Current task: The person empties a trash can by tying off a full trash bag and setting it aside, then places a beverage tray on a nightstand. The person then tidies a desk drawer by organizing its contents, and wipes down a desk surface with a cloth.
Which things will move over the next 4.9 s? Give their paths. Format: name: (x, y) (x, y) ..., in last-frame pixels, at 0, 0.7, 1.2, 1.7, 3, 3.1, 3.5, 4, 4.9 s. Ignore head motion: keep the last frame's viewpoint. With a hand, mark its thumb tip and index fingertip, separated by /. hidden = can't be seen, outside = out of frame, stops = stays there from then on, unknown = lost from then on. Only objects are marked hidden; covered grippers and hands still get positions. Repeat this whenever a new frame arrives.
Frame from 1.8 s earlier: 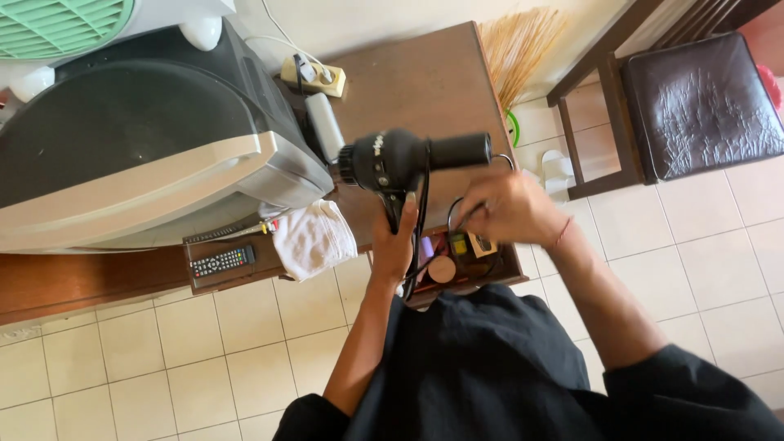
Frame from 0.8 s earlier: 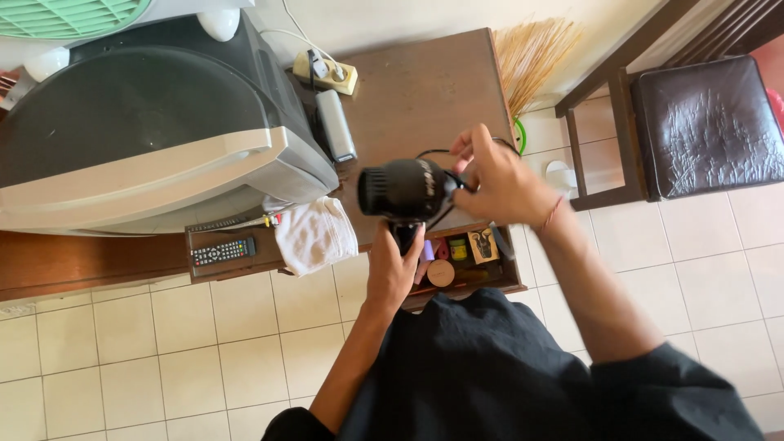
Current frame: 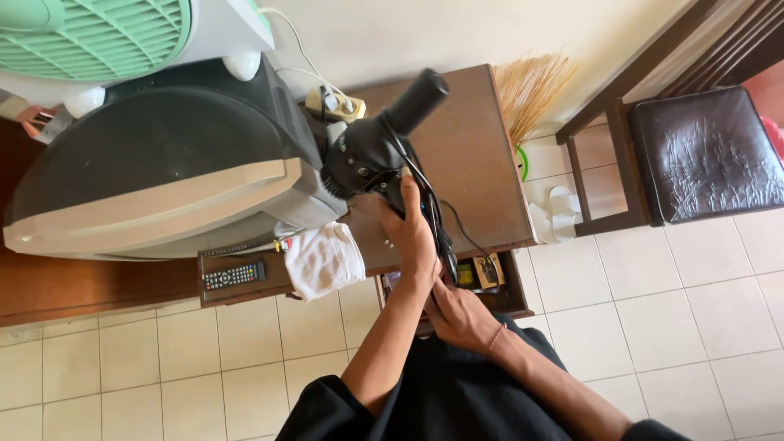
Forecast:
black hair dryer: (370, 153) (441, 196) (431, 208) (432, 171) (443, 187) (448, 195) (455, 243) (469, 288) (499, 276)
left hand: (410, 181)/(406, 178) (450, 243)/(446, 222) (431, 252)/(412, 237) (454, 213)/(433, 201) (452, 235)/(448, 211) (451, 242)/(460, 242) (455, 274)/(465, 274) (483, 314)/(469, 308) (454, 250)/(438, 253)
right hand: (431, 304)/(434, 280) (471, 201)/(469, 180) (491, 193)/(481, 147) (477, 230)/(481, 202) (471, 254)/(482, 227) (468, 258)/(479, 217) (463, 289)/(466, 270) (475, 301)/(471, 316) (509, 292)/(507, 301)

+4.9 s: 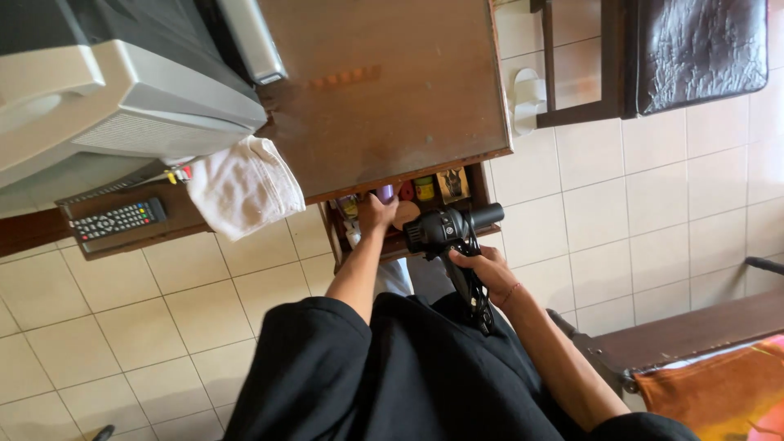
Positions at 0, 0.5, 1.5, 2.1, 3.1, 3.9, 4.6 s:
black hair dryer: (445, 232) (406, 185) (389, 186) (420, 176) hidden hidden hidden
purple bottle: (385, 194) (356, 212) (352, 216) (351, 215) (350, 207) (372, 196) hidden
wooden drawer: (412, 208) (412, 208) (412, 208) (412, 208) (412, 208) (417, 209) (397, 202)
left hand: (396, 192)/(378, 194) (372, 224)/(375, 236) (364, 222)/(367, 238) (365, 220)/(369, 243) (367, 218)/(363, 229) (375, 248)/(381, 247) (348, 220)/(349, 208)
right hand: (454, 252)/(453, 259) (420, 203)/(422, 207) (406, 189)/(405, 163) (409, 175)/(409, 159) (420, 211)/(419, 199) (468, 222)/(464, 227) (445, 214)/(441, 185)

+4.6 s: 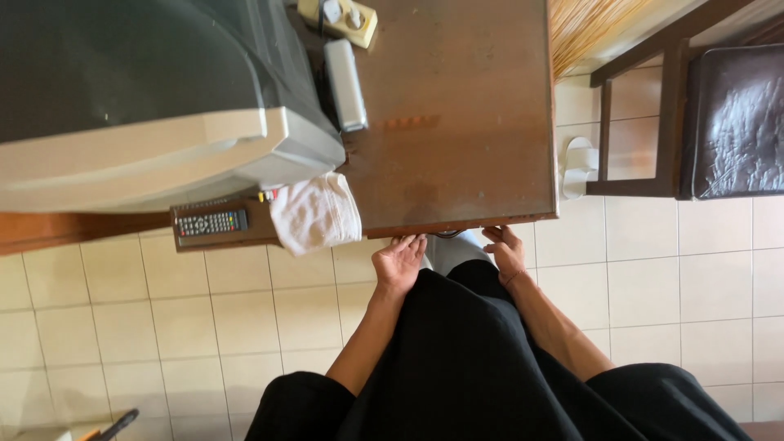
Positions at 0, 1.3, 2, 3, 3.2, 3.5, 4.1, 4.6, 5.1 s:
wooden drawer: (447, 230) (500, 219) (500, 219) hidden hidden hidden hidden hidden hidden
white cloth: (315, 213) (315, 213) (315, 213) (315, 213) (352, 195) (390, 181) (398, 188) (288, 220) (241, 230)
black remote control: (211, 223) (211, 223) (211, 223) (211, 223) (211, 223) (211, 223) (220, 210) (169, 229) (158, 243)
left hand: (405, 239)/(407, 229) (615, 274)/(634, 282) (544, 259)/(562, 262) (363, 231)/(352, 217) (364, 221)/(351, 198) (387, 225)/(390, 205) (261, 231)/(247, 203) (202, 246)/(205, 232) (185, 256)/(201, 257)
right hand: (489, 248)/(488, 222) (639, 337)/(636, 324) (607, 314)/(604, 301) (445, 230)/(438, 221) (408, 221)/(391, 209) (387, 207)/(373, 182) (365, 192)/(396, 173) (278, 249)/(277, 215) (232, 254)/(221, 229)

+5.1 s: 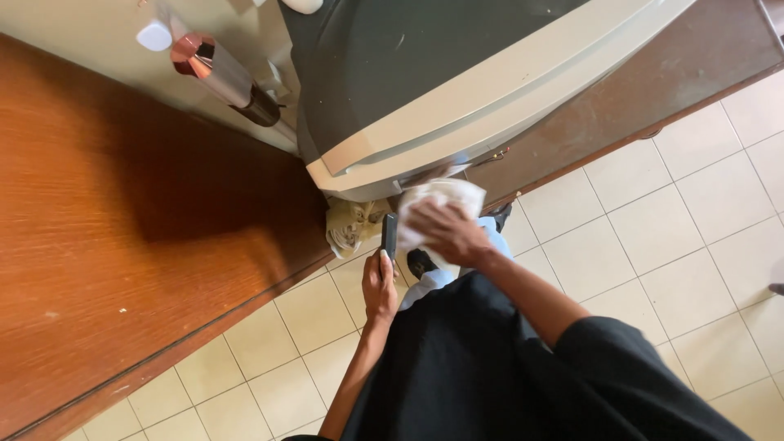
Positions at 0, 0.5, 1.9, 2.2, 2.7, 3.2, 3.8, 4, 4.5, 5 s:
white cloth: (439, 212) (442, 216) (556, 150) (585, 123) (630, 112) (633, 103) (669, 95) (754, 69) outside outside
black remote control: (388, 238) (391, 228) (434, 183) (442, 180) (475, 192) hidden hidden hidden hidden hidden
left hand: (384, 256)/(391, 257) (385, 245)/(392, 249) (428, 203)/(419, 180) (451, 194)/(422, 180) (553, 181)/(549, 162) (572, 168)/(578, 166) (575, 171)/(579, 167) (593, 157)/(596, 146) (648, 105)/(635, 92) (653, 86)/(640, 67)
right hand: (422, 244)/(403, 223) (424, 247)/(413, 217) (511, 161)/(528, 138) (541, 149)/(549, 120) (585, 159)/(579, 126) (594, 154)/(587, 120) (620, 141)/(630, 105) (698, 81)/(732, 62) (708, 24)/outside (655, 2)/outside

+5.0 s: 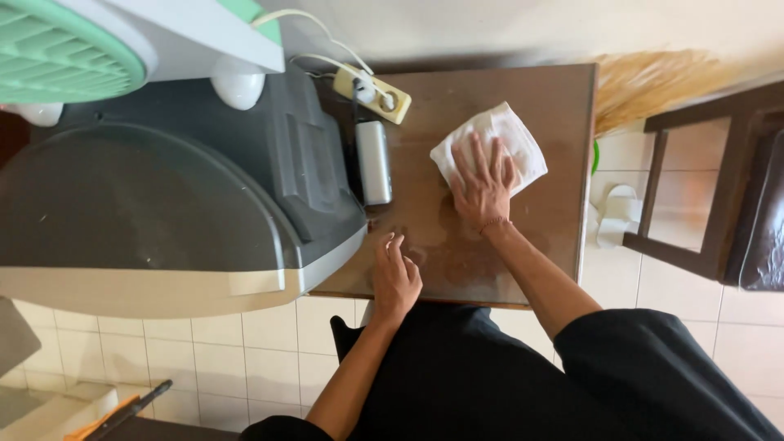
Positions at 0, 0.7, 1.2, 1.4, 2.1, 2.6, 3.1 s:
white cloth: (489, 153) (439, 190) (434, 180) (436, 179) (484, 106) (550, 99) (571, 116)
left hand: (406, 257)/(398, 236) (409, 243)/(400, 224) (402, 204)/(391, 166) (405, 205)/(385, 185) (411, 217)/(403, 211) (437, 223)/(433, 199) (439, 222)/(438, 199)
right hand: (454, 178)/(455, 144) (417, 233)/(411, 209) (409, 199)/(402, 170) (407, 204)/(399, 175) (447, 121)/(450, 88) (514, 111)/(531, 73) (528, 129)/(546, 97)

